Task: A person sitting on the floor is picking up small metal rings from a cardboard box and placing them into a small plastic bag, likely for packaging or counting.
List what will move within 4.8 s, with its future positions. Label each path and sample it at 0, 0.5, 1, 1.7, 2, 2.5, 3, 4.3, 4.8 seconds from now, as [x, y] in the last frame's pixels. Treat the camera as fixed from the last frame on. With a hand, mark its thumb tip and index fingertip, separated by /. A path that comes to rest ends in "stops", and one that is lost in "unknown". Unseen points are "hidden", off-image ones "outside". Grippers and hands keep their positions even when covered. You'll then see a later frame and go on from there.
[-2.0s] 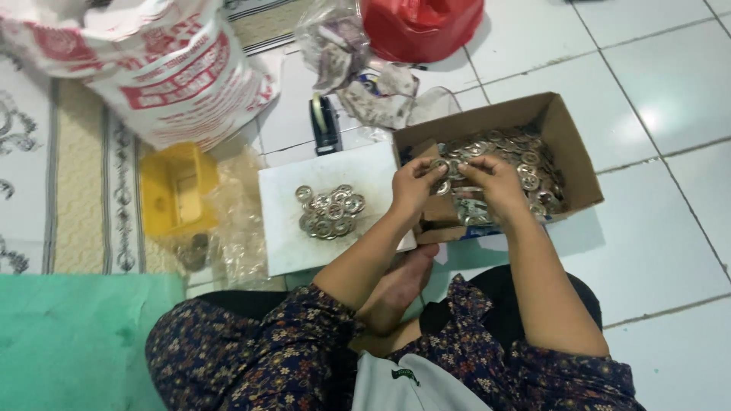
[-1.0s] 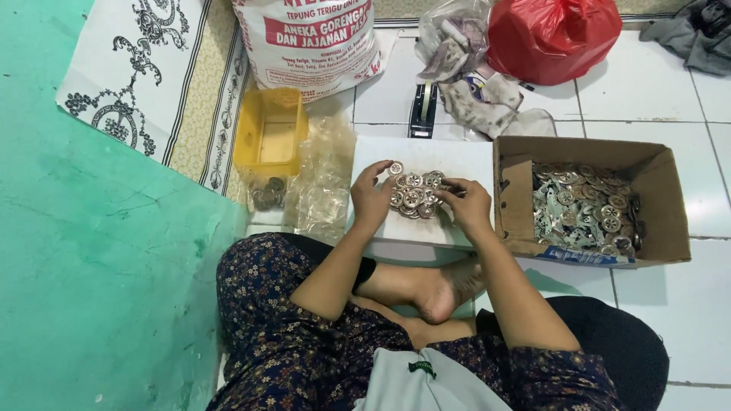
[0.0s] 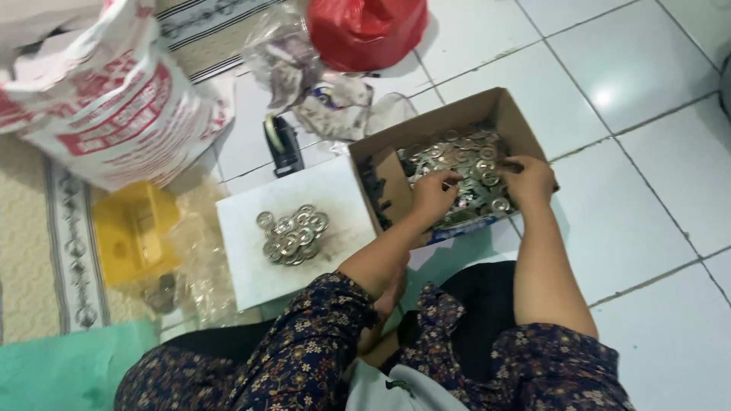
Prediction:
bunch of metal rings: hidden hidden [475, 168] [442, 178] [439, 174] [368, 194] [279, 230] hidden hidden
left hand: [456, 184]/[460, 176] [468, 176]/[470, 164] [477, 167]/[468, 161] [440, 177]/[429, 169] [432, 178]/[421, 168] [364, 195]/[362, 188] [269, 230]/[261, 220] [431, 175]/[434, 167] [439, 168]/[440, 161]
right hand: [505, 170]/[508, 160] [498, 175]/[497, 167] [484, 171]/[485, 163] [461, 194]/[457, 179] [450, 182]/[455, 166] [375, 195]/[379, 186] [290, 225]/[292, 211] [466, 167]/[467, 157] [460, 165]/[453, 148]

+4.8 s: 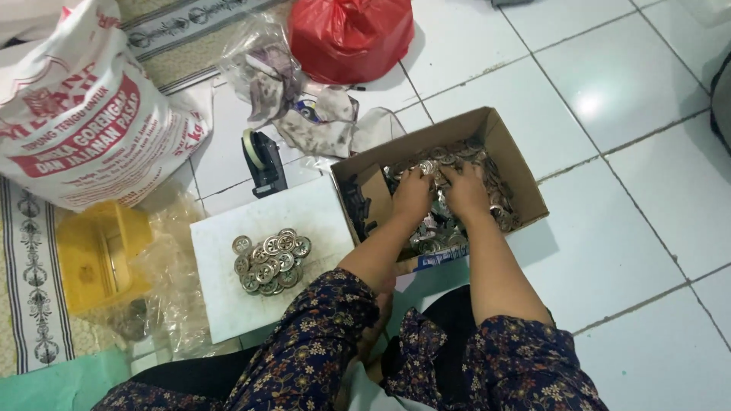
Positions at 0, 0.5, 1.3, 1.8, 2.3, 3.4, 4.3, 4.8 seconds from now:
small clear plastic bag: hidden hidden hidden hidden hidden hidden [183, 317] [178, 331]
bunch of metal rings: [434, 169] [437, 176] [392, 196] [270, 256] [259, 260] hidden hidden hidden
left hand: [429, 192]/[430, 184] [421, 184]/[420, 167] [395, 204]/[380, 189] [277, 270]/[259, 248] [261, 276]/[244, 256] [144, 333]/[138, 318] [176, 338]/[178, 324] [141, 362]/[118, 319]
right hand: [451, 189]/[443, 171] [457, 171]/[453, 169] [406, 195]/[410, 186] [280, 248]/[285, 238] [274, 252]/[276, 240] [176, 320]/[172, 310] [193, 323]/[193, 321] [155, 315]/[151, 305]

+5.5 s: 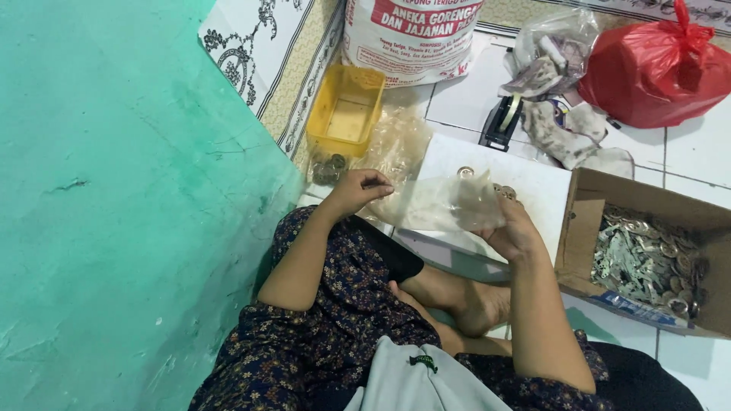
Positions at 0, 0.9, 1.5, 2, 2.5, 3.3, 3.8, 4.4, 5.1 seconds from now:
small clear plastic bag: [448, 205] [408, 219] [428, 205] [447, 189] [458, 188] [439, 179] [437, 172] [467, 183] [474, 173]
bunch of metal rings: hidden hidden hidden hidden hidden [481, 200] [483, 205] [510, 185] [477, 175]
left hand: [392, 192]/[392, 185] [418, 214]/[406, 194] [405, 204]/[403, 189] [455, 220]/[454, 210] [450, 200]/[462, 203] [431, 193]/[439, 177] [447, 209]/[449, 197] [467, 204]/[467, 192] [471, 183]/[475, 154]
right hand: [491, 188]/[470, 190] [412, 224]/[415, 226] [434, 218]/[434, 193] [459, 207]/[488, 165] [481, 199]/[496, 147] [474, 218]/[478, 191] [494, 204]/[487, 192] [509, 184]/[522, 167] [501, 176]/[507, 155]

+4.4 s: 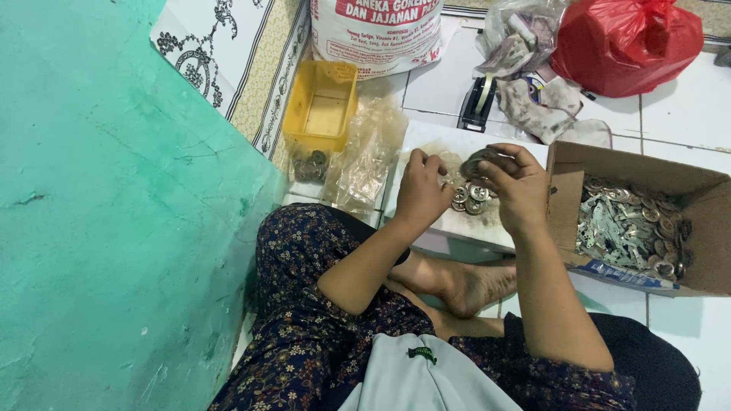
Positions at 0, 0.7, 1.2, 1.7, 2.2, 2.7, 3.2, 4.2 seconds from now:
small clear plastic bag: [441, 167] [445, 156] [435, 146] [457, 180] [454, 171] [454, 162] [449, 161] [443, 157]
bunch of metal rings: [482, 164] [449, 157] hidden hidden hidden hidden hidden hidden
bunch of metal rings: hidden hidden [476, 189] [482, 189] [500, 157] [465, 160] [463, 152] hidden
left hand: [443, 188]/[441, 176] [443, 166]/[445, 136] [427, 159]/[433, 123] [456, 193]/[458, 165] [453, 186]/[455, 157] [453, 182]/[451, 145] [448, 175]/[450, 139] [440, 178]/[441, 135]
right hand: [481, 163]/[493, 146] [471, 156]/[474, 134] [467, 212]/[474, 172] [483, 192]/[485, 179] [505, 161]/[508, 153] [466, 174]/[468, 163] [458, 157]/[460, 135] [470, 200]/[475, 178]

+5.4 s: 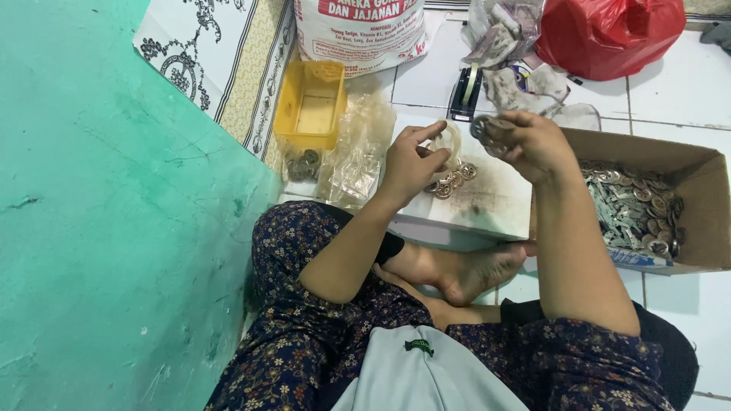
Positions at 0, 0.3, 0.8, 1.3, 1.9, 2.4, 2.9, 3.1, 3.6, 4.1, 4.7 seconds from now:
small clear plastic bag: [445, 148] [439, 148] [435, 146] [408, 156] [409, 155] [413, 159] [429, 156] [430, 157] [429, 163] stops
bunch of metal rings: [488, 130] [458, 138] [445, 136] hidden hidden hidden hidden hidden hidden hidden hidden
bunch of metal rings: hidden hidden hidden [452, 167] [444, 173] [457, 170] [476, 145] [463, 138] [455, 149] stops
left hand: [447, 154]/[443, 122] [444, 152]/[439, 117] [438, 150]/[439, 114] [389, 153]/[394, 119] [395, 149]/[392, 124] [412, 149]/[401, 137] [430, 142]/[423, 137] [430, 144]/[425, 135] [430, 145]/[427, 134] [438, 147]/[430, 128] [435, 142]/[430, 126]
right hand: [495, 139]/[492, 119] [453, 136]/[459, 128] [444, 142]/[447, 117] [458, 151]/[462, 140] [447, 185]/[441, 163] [461, 171]/[459, 157] [483, 141]/[483, 127] [468, 129]/[473, 115] [457, 146]/[449, 130] [453, 138]/[449, 127] [447, 139]/[443, 121]

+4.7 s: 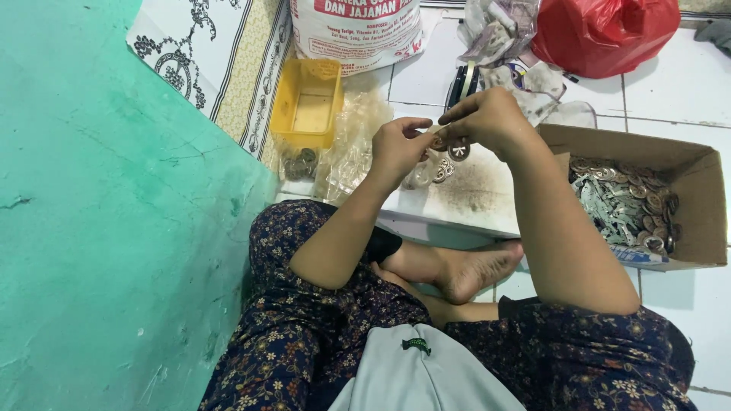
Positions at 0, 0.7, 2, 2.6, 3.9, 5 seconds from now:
small clear plastic bag: [424, 164] [419, 163] [395, 151] [392, 151] [399, 145] [403, 146]
bunch of metal rings: [452, 145] [431, 135] hidden hidden hidden hidden
bunch of metal rings: [442, 170] [442, 170] hidden [434, 172] [423, 174] [431, 186]
left hand: [432, 139]/[427, 123] [426, 128]/[418, 113] [369, 132]/[371, 134] [360, 121]/[359, 124] [386, 119]/[385, 121] [401, 129]/[396, 122]
right hand: [444, 135]/[441, 118] [425, 138]/[425, 119] [433, 192]/[412, 147] [444, 180]/[440, 157] [423, 177]/[429, 162] [427, 187]/[437, 176]

